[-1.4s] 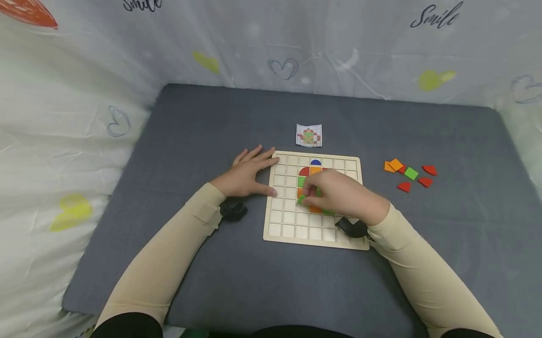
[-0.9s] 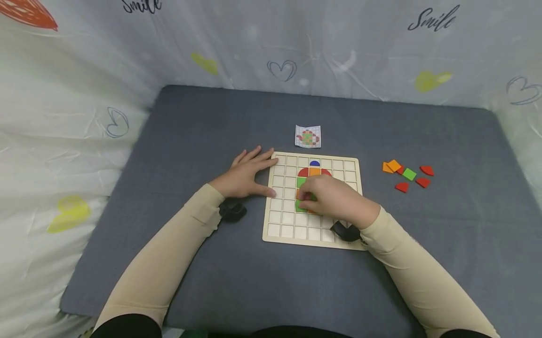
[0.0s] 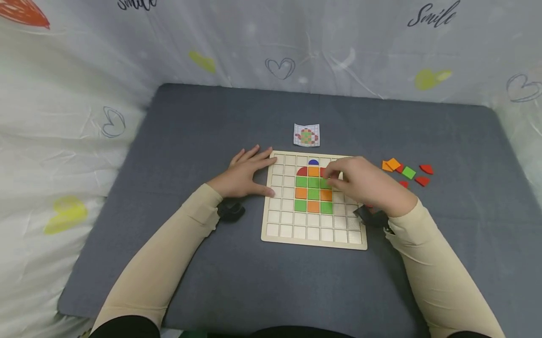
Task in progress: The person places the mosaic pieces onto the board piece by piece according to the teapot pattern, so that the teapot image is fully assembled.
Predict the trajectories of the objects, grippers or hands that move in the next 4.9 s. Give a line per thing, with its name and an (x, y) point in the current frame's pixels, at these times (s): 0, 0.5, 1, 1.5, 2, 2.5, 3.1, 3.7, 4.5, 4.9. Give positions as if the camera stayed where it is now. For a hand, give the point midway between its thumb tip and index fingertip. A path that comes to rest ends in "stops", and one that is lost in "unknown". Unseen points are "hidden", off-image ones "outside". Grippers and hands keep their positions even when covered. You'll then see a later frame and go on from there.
orange square tile: (394, 163) (393, 163) (393, 164) (392, 164) (388, 164) (355, 178) (331, 210) (327, 220) stops
right hand: (325, 183) (361, 167) (384, 167) (390, 165) (386, 169) (355, 181) (332, 213) (326, 221) stops

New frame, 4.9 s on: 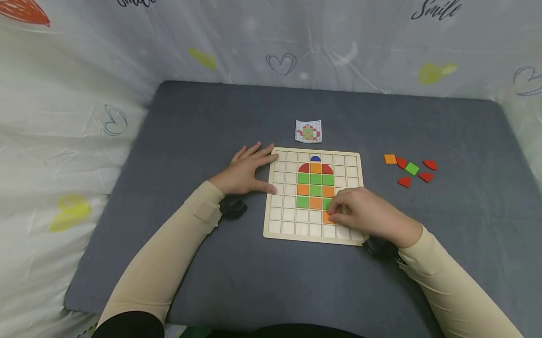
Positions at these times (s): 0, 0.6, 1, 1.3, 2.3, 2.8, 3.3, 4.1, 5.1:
green square tile: (412, 168) (412, 168) (412, 168) (412, 168) (404, 173) (380, 174) (349, 183) (319, 205) (315, 216)
right hand: (328, 220) (341, 207) (381, 180) (398, 172) (403, 174) (381, 176) (349, 186) (318, 208) (313, 215)

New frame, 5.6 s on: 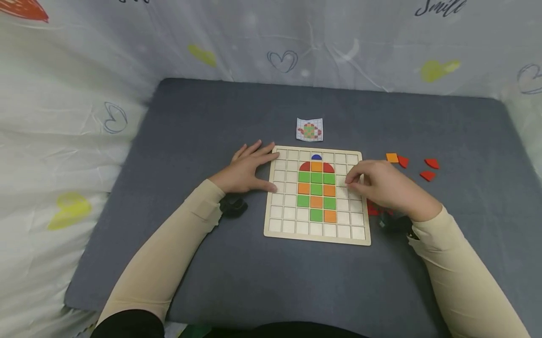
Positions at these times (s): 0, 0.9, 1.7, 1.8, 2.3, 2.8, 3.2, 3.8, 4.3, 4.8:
orange square tile: (392, 158) (392, 159) (385, 167) (381, 168) (346, 180) (314, 195) (300, 209) (302, 215) stops
right hand: (346, 186) (386, 158) (382, 167) (378, 170) (347, 184) (313, 198) (299, 213) (301, 214) (300, 214) (314, 209)

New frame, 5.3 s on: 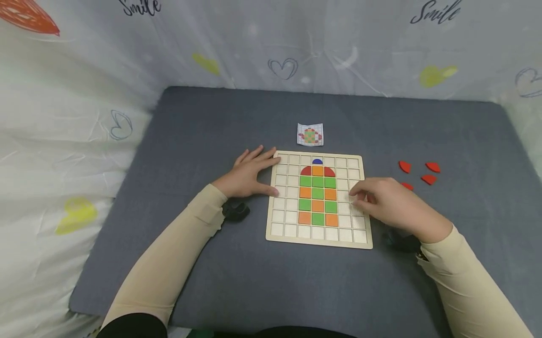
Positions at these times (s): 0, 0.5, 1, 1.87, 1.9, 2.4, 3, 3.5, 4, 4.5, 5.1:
red quarter-circle tile: (372, 202) (372, 202) (372, 200) (372, 192) (372, 191) (352, 183) (343, 182) stops
right hand: (351, 201) (371, 208) (368, 203) (369, 194) (368, 193) (350, 184) (342, 181) (339, 183) (338, 183) (345, 184) (368, 206)

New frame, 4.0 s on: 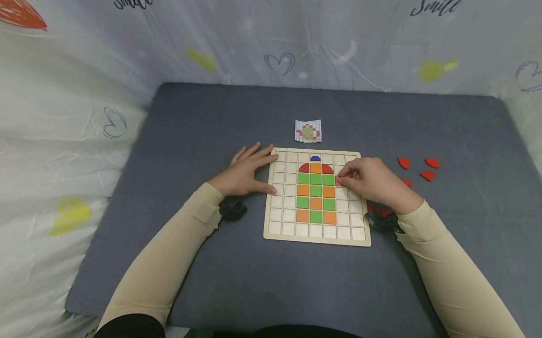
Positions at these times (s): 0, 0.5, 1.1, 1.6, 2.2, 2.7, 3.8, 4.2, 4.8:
red quarter-circle tile: (370, 208) (370, 208) (370, 208) (373, 209) (373, 193) (355, 191) stops
right hand: (336, 181) (343, 181) (367, 204) (370, 214) (372, 197) (355, 191) (351, 195) (351, 195) (369, 204)

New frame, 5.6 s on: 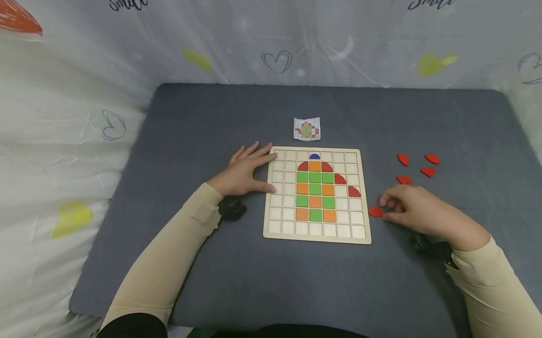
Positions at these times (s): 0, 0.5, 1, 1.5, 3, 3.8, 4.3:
red quarter-circle tile: (377, 212) (375, 209) (370, 201) (358, 203) stops
red quarter-circle tile: (404, 180) (404, 180) (404, 180) (404, 180) hidden (402, 182) (381, 189)
right hand: (380, 214) (374, 213) (364, 205) (355, 206) (371, 190) (397, 185) (380, 193)

